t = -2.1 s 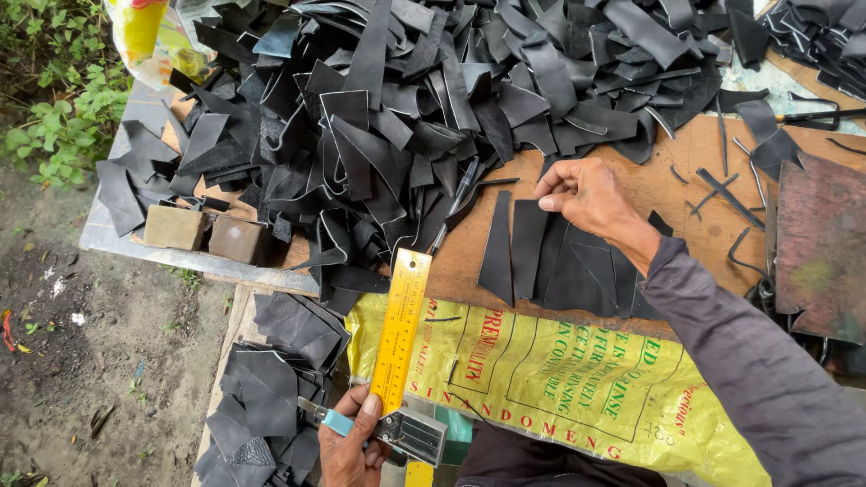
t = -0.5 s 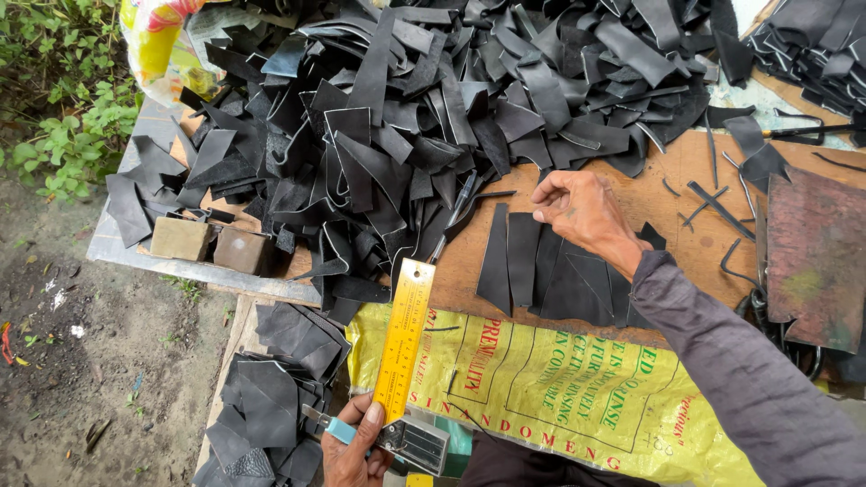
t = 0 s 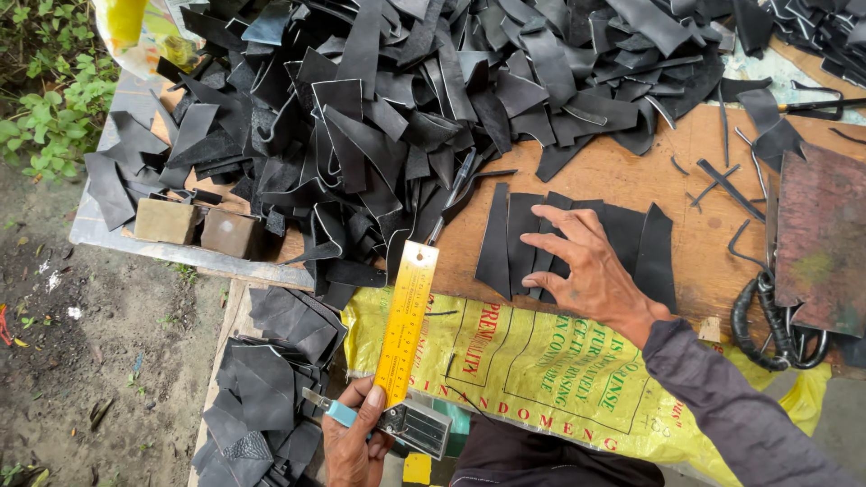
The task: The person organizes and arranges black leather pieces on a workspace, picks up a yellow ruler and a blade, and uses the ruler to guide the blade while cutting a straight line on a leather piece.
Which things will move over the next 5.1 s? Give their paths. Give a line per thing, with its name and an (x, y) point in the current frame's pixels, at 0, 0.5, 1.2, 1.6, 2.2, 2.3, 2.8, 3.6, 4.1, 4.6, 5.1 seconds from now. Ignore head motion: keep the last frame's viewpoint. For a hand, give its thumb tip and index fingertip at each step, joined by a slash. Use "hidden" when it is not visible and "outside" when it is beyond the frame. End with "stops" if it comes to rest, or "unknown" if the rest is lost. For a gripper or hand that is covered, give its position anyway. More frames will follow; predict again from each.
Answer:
yellow try-square ruler: (405, 331) (404, 331) (403, 329) (403, 329) (406, 330) (406, 331) (413, 324) (522, 293) (509, 296) (505, 285) (507, 273)
light blue handled blade: (340, 413) (340, 411) (339, 410) (339, 409) (342, 413) (342, 412) (344, 405) (475, 367) (454, 368) (452, 366) (466, 345)
tapered black leather strip: (494, 246) (494, 246) (494, 246) (494, 246) (494, 246) (481, 245) (461, 248) stops
rectangular black leather strip: (521, 230) (521, 230) (521, 230) (517, 218) (514, 220) (517, 221) (519, 235) (506, 240) (511, 207) (505, 194) (492, 247)
left hand: (374, 391)/(382, 383) (375, 390)/(386, 385) (373, 388)/(381, 381) (374, 387)/(381, 380) (376, 389)/(385, 381) (376, 390)/(385, 383) (380, 385)/(390, 379) (505, 355)/(509, 366) (483, 357)/(489, 365) (479, 354)/(487, 362) (491, 327)/(501, 334)
right hand: (527, 288)/(524, 242) (520, 305)/(528, 246) (517, 286)/(523, 248) (491, 306)/(489, 264) (494, 300)/(491, 258) (487, 300)/(487, 260) (540, 244)/(530, 192) (546, 251)/(525, 207) (539, 215)/(522, 195) (531, 223)/(518, 190) (526, 221)/(520, 193)

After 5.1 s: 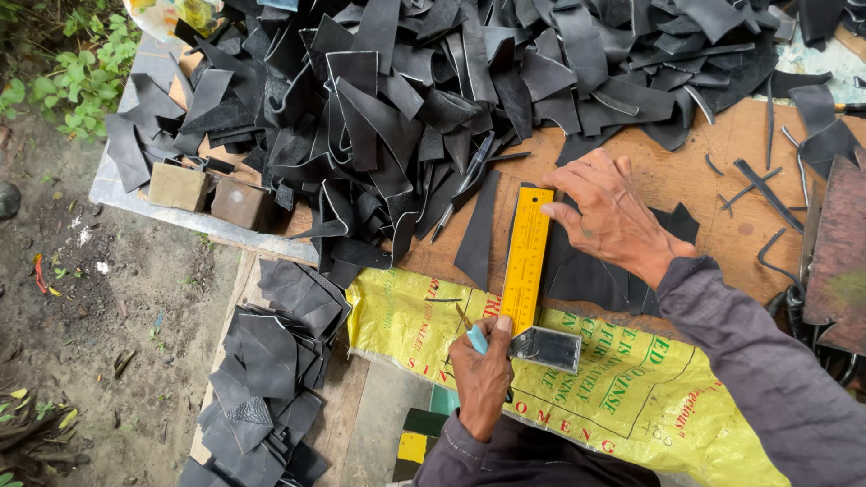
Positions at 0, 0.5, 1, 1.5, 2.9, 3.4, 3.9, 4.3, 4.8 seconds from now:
yellow try-square ruler: (525, 266) (527, 257) (527, 254) stops
light blue handled blade: (476, 337) (482, 328) (482, 323) (486, 324) (442, 334) (507, 223) (515, 204) stops
left hand: (503, 320)/(513, 328) (510, 310)/(520, 321) (512, 306)/(514, 306) (514, 308)/(514, 308) (470, 321)/(463, 312) (511, 236)/(514, 217) (518, 214)/(518, 208) (517, 211)/(515, 205) (518, 216)/(518, 218)
right hand: (550, 214)/(546, 183) (533, 236)/(535, 194) (537, 231)/(533, 198) (539, 233)/(532, 200) (522, 283)/(534, 200) (534, 276)/(534, 198) stops

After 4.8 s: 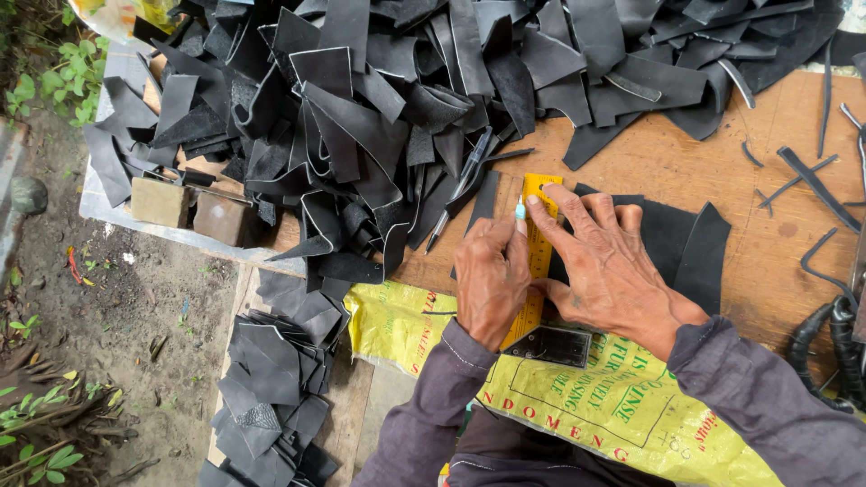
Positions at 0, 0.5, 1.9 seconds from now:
light blue handled blade: (521, 211) (521, 214) (500, 323)
left hand: (520, 222)/(521, 223) (523, 226)/(521, 235) (502, 339)/(500, 325)
right hand: (542, 291)/(535, 201) (545, 286)/(538, 202) (525, 287)/(535, 201)

